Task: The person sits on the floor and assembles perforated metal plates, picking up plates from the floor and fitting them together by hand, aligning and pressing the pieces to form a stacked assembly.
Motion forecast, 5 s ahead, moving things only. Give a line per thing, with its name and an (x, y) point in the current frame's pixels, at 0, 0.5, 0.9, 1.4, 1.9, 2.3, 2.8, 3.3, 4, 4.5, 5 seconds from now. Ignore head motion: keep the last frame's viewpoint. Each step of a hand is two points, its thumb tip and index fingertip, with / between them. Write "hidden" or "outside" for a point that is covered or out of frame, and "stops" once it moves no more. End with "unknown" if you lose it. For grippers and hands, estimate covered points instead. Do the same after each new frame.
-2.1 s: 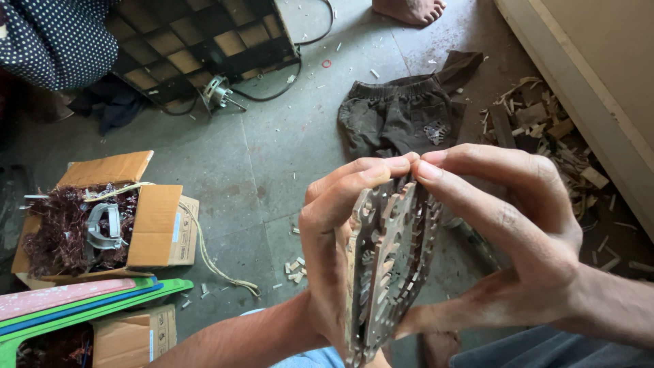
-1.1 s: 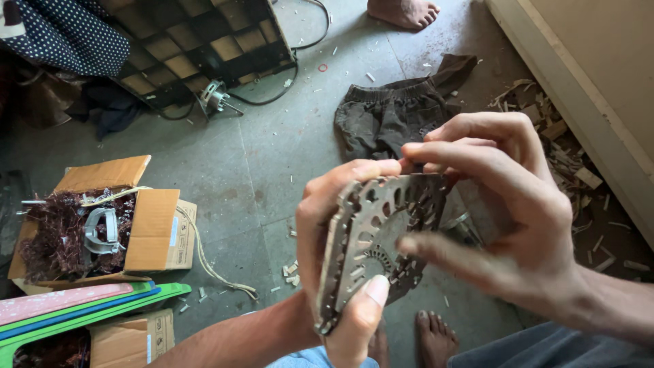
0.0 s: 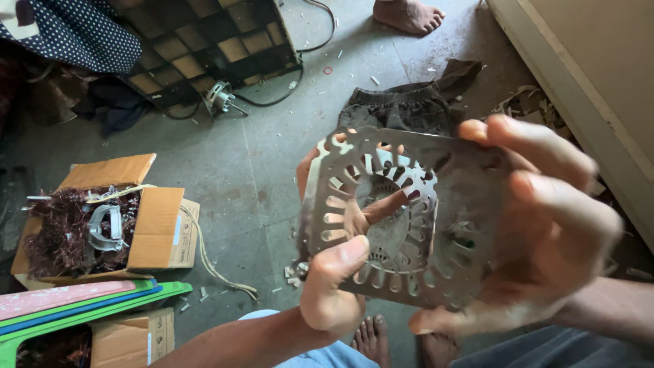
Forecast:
perforated metal plate: (368, 210) (373, 216) (387, 211) (332, 191) (318, 169) (307, 161) (297, 143) (285, 125) (273, 109) (216, 131) (208, 129)
perforated metal plate: (409, 218) (474, 212) (449, 184) (355, 177) (338, 163) (321, 159) (307, 142) (290, 123) (280, 109) (221, 130) (212, 128)
left hand: (367, 243)/(331, 137) (409, 282)/(363, 134) (420, 283)/(374, 163) (353, 232)/(335, 145) (317, 221)/(313, 133) (318, 213)/(308, 133) (307, 189)/(297, 118) (289, 170)/(283, 102) (281, 153)/(271, 88) (223, 172)/(212, 111) (216, 168)/(208, 109)
right hand: (431, 316)/(547, 122) (457, 310)/(542, 149) (453, 281)/(475, 128) (346, 227)/(360, 115) (327, 205)/(351, 112) (319, 188)/(325, 120) (306, 171)/(308, 106) (290, 149)/(292, 91) (279, 135)/(280, 84) (221, 156)/(217, 106) (214, 152)/(213, 102)

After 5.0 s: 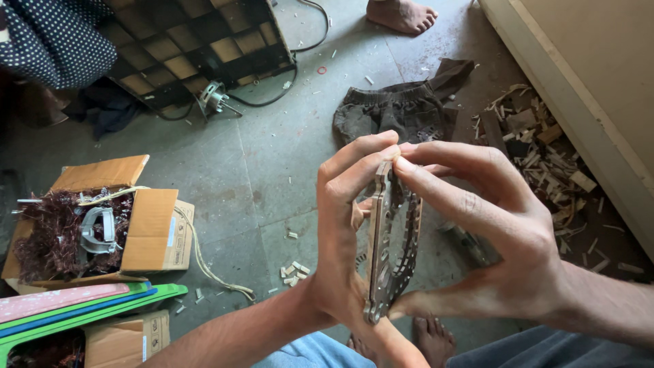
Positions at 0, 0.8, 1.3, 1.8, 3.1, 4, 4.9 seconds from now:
perforated metal plate: (379, 239) (327, 217) (281, 200) (218, 210) (179, 214) (168, 214) (160, 215)
perforated metal plate: (396, 241) (342, 219) (293, 199) (224, 209) (182, 214) (170, 214) (163, 215)
left hand: outside/(375, 176) (370, 322)/(325, 168) (306, 265)/(281, 151) (235, 251)/(227, 168) (197, 272)/(170, 186) (188, 266)/(158, 190) (177, 262)/(150, 192)
right hand: (396, 307)/(412, 162) (347, 273)/(349, 158) (295, 243)/(300, 141) (229, 247)/(229, 168) (188, 241)/(182, 185) (174, 240)/(168, 188) (167, 239)/(162, 190)

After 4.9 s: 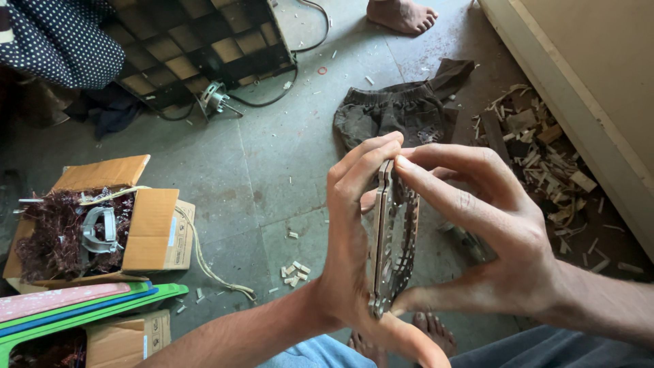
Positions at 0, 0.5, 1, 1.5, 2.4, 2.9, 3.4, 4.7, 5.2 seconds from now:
perforated metal plate: (380, 237) (280, 236) (309, 234) (185, 237) (133, 236) (102, 194) (61, 214) outside outside
perforated metal plate: (398, 238) (295, 237) (321, 234) (188, 237) (148, 236) (117, 196) (75, 214) (3, 216) outside
left hand: outside/(366, 172) (320, 319)/(280, 192) (335, 332)/(302, 185) (207, 319)/(186, 183) (170, 308)/(128, 188) (104, 274)/(110, 150) (68, 283)/(56, 168) (1, 257)/outside outside
right hand: (400, 307)/(410, 166) (301, 280)/(300, 189) (313, 278)/(318, 177) (188, 295)/(196, 175) (158, 256)/(155, 181) (113, 241)/(121, 149) (74, 247)/(80, 165) (10, 233)/outside outside

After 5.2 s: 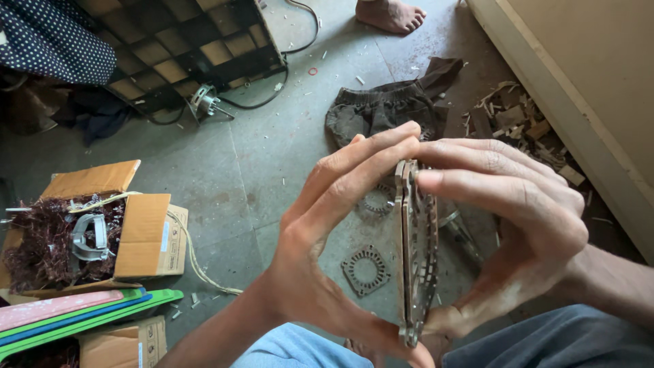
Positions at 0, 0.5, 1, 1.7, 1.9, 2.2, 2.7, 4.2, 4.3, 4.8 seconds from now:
perforated metal plate: (406, 251) (299, 180) (226, 127) (255, 155) (249, 153) (252, 154) (243, 146) (257, 157) (256, 159) (250, 156)
perforated metal plate: (421, 254) (322, 186) (257, 148) (265, 160) (257, 157) (261, 158) (260, 156) (272, 164) stops
left hand: (403, 357)/(370, 169) (284, 256)/(312, 93) (166, 123)/(291, 53) (228, 185)/(285, 111) (233, 191)/(277, 107) (233, 186)/(277, 114) (215, 156)/(284, 101) (232, 167)/(290, 112) (236, 170)/(290, 110) (229, 165)/(287, 103)
right hand: (408, 324)/(435, 165) (309, 293)/(316, 108) (271, 178)/(234, 94) (275, 177)/(263, 132) (263, 173)/(247, 129) (273, 173)/(257, 132) (267, 170)/(254, 128) (276, 184)/(259, 124) (279, 187)/(260, 124) (281, 188)/(256, 121)

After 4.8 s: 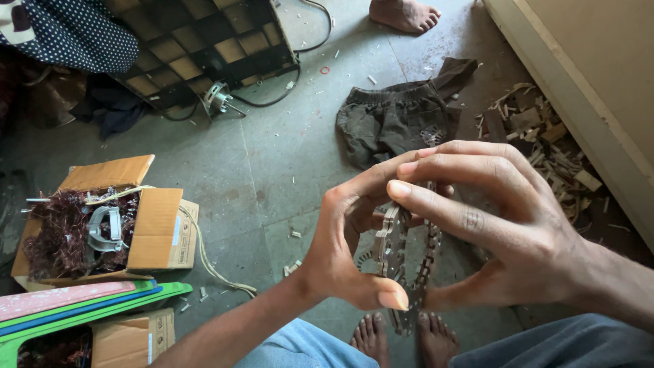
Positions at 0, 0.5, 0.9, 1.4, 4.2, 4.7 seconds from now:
perforated metal plate: (395, 254) (391, 257) (393, 260) (402, 275) (433, 244) (434, 249)
perforated metal plate: (413, 259) (409, 261) (410, 265) (422, 276) (449, 253) (451, 258)
left hand: (400, 303)/(426, 150) (384, 299)/(419, 157) (378, 309)/(421, 161) (390, 341)/(431, 163) (436, 313)/(459, 156) (438, 313)/(459, 154)
right hand: (413, 283)/(402, 190) (409, 286)/(400, 191) (416, 295)/(406, 185) (431, 304)/(427, 174) unknown

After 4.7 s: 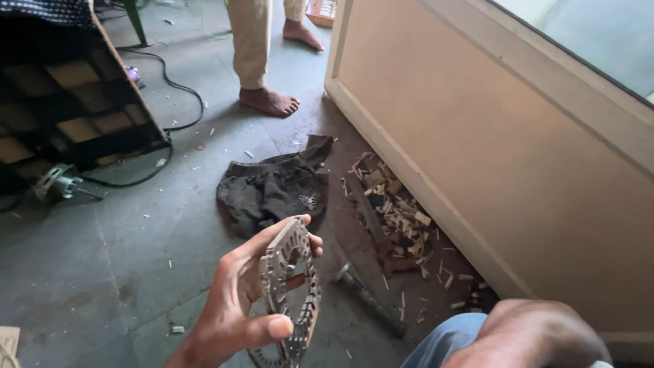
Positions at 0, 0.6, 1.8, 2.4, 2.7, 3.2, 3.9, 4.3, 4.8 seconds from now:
left hand: (283, 322)/(298, 219) (281, 316)/(296, 212) (292, 318)/(287, 206) (301, 322)/(287, 207) (302, 326)/(290, 207) (301, 330)/(291, 211) (296, 325)/(291, 213) (293, 326)/(290, 211) (286, 326)/(289, 212)

